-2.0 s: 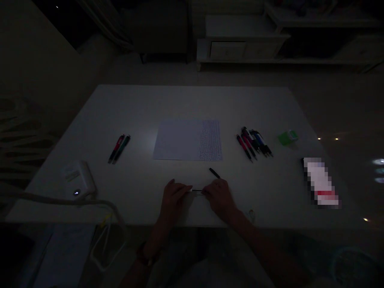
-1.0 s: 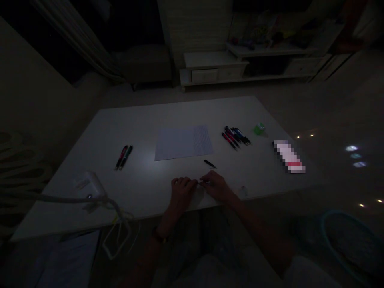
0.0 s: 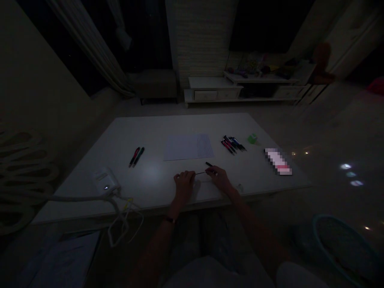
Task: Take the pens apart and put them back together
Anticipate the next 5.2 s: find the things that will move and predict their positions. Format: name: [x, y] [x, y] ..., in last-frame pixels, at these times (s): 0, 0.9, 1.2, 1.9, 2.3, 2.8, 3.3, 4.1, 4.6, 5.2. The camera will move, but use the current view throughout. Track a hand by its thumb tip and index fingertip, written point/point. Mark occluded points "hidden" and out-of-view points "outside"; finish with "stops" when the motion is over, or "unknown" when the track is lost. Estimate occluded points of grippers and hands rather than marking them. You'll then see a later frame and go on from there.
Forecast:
black pen grip section: [209, 165] [209, 165] [209, 167] [208, 172] [204, 173] [218, 170] stops
right hand: [207, 172]/[206, 172] [206, 173]/[206, 166] [214, 169]/[214, 168] [214, 174]/[213, 173] [209, 174]/[208, 173] [221, 172]/[220, 171] [217, 151]/[219, 152] [206, 171]/[205, 172] stops

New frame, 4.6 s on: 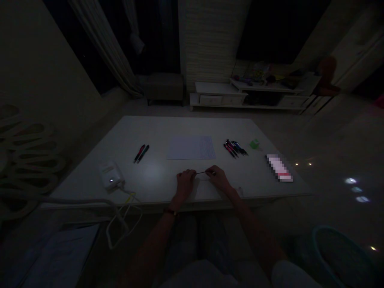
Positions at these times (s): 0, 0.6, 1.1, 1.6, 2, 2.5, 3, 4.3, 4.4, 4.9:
black pen grip section: [220, 171] [220, 171] [220, 171] [220, 171] [220, 171] [219, 170] [212, 172] [210, 171] [211, 171] [204, 173]
right hand: [207, 172]/[206, 173] [207, 172]/[206, 171] [206, 172]/[205, 172] [207, 172]/[206, 172] [204, 174]/[202, 174] [220, 172]/[221, 171] [214, 174]/[212, 172] [213, 172]/[210, 171] [213, 173]/[210, 171] [207, 176]/[204, 173]

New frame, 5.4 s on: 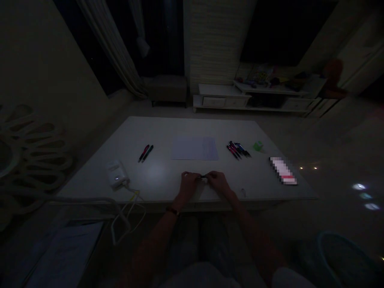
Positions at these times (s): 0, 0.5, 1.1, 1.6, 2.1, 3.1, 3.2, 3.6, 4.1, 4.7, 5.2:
white pen barrel with black top: [199, 177] [200, 174] [201, 176] [200, 178] [202, 180] [227, 145] [226, 142] [221, 137] [210, 139] [213, 143] [211, 143]
black pen grip section: [205, 176] [205, 174] [206, 175] [205, 178] [206, 180] [215, 154] [214, 151] [207, 145] [202, 143] [206, 146] [204, 146]
left hand: [199, 178]/[201, 176] [198, 177]/[200, 175] [199, 177]/[201, 175] [198, 178]/[200, 177] [200, 182]/[203, 182] [190, 166]/[190, 159] stops
right hand: [206, 174]/[206, 178] [207, 172]/[209, 180] [208, 173]/[210, 181] [206, 175]/[209, 184] [203, 183]/[204, 188] [231, 141]/[226, 152] [229, 139]/[225, 149] [226, 133]/[221, 142] [208, 137]/[205, 143] [205, 145]/[204, 147] [204, 147]/[204, 150]

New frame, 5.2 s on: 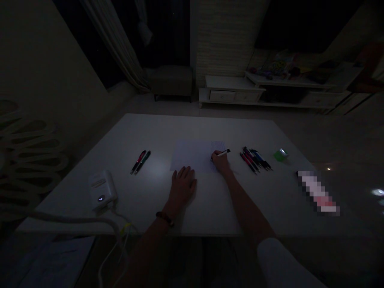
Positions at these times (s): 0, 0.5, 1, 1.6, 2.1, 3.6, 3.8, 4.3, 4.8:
white pen barrel with black top: [223, 153] [229, 150] [242, 163] stops
black pen grip section: [214, 158] [229, 158] [252, 173] stops
dark green pen barrel: [146, 157] [146, 157] [146, 157] [144, 159] [161, 152] [201, 193] stops
dark pen grip section: [139, 169] [139, 169] [139, 169] [151, 166] [162, 163] [208, 194] [207, 191] [210, 195] [211, 194]
right hand: [213, 156]/[213, 159] [224, 158]/[226, 148] [244, 168]/[246, 158] [249, 172]/[249, 170] [243, 173]/[240, 173] unknown

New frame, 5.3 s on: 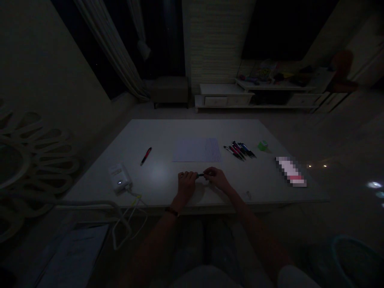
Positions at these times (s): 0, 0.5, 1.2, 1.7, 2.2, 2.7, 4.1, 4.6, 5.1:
dark pen grip section: [205, 175] [205, 174] [205, 174] [205, 174] [206, 173] [206, 174] [207, 166] stops
right hand: [204, 174]/[204, 175] [204, 175]/[204, 175] [205, 176]/[206, 174] [205, 175]/[206, 174] [207, 174]/[208, 172] [209, 175]/[210, 173] [215, 171]/[215, 172] [210, 171]/[209, 173] [218, 175]/[218, 175]

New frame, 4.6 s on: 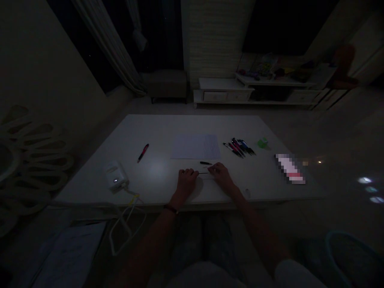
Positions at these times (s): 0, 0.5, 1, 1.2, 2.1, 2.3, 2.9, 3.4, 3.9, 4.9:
left hand: [195, 176]/[198, 175] [195, 175]/[198, 172] [197, 176]/[199, 174] [195, 174]/[196, 169] [182, 181]/[182, 174] [192, 176]/[194, 172] [188, 173]/[189, 170] [193, 178]/[196, 176] [196, 179]/[198, 176] [191, 176]/[193, 174]
right hand: [208, 168]/[208, 170] [217, 172]/[217, 172] [225, 174]/[224, 171] [238, 181]/[236, 177] [229, 181]/[228, 179] [210, 171]/[209, 169] [211, 170]/[209, 172] [204, 175]/[203, 175] [199, 175]/[200, 173] [209, 167]/[206, 166]

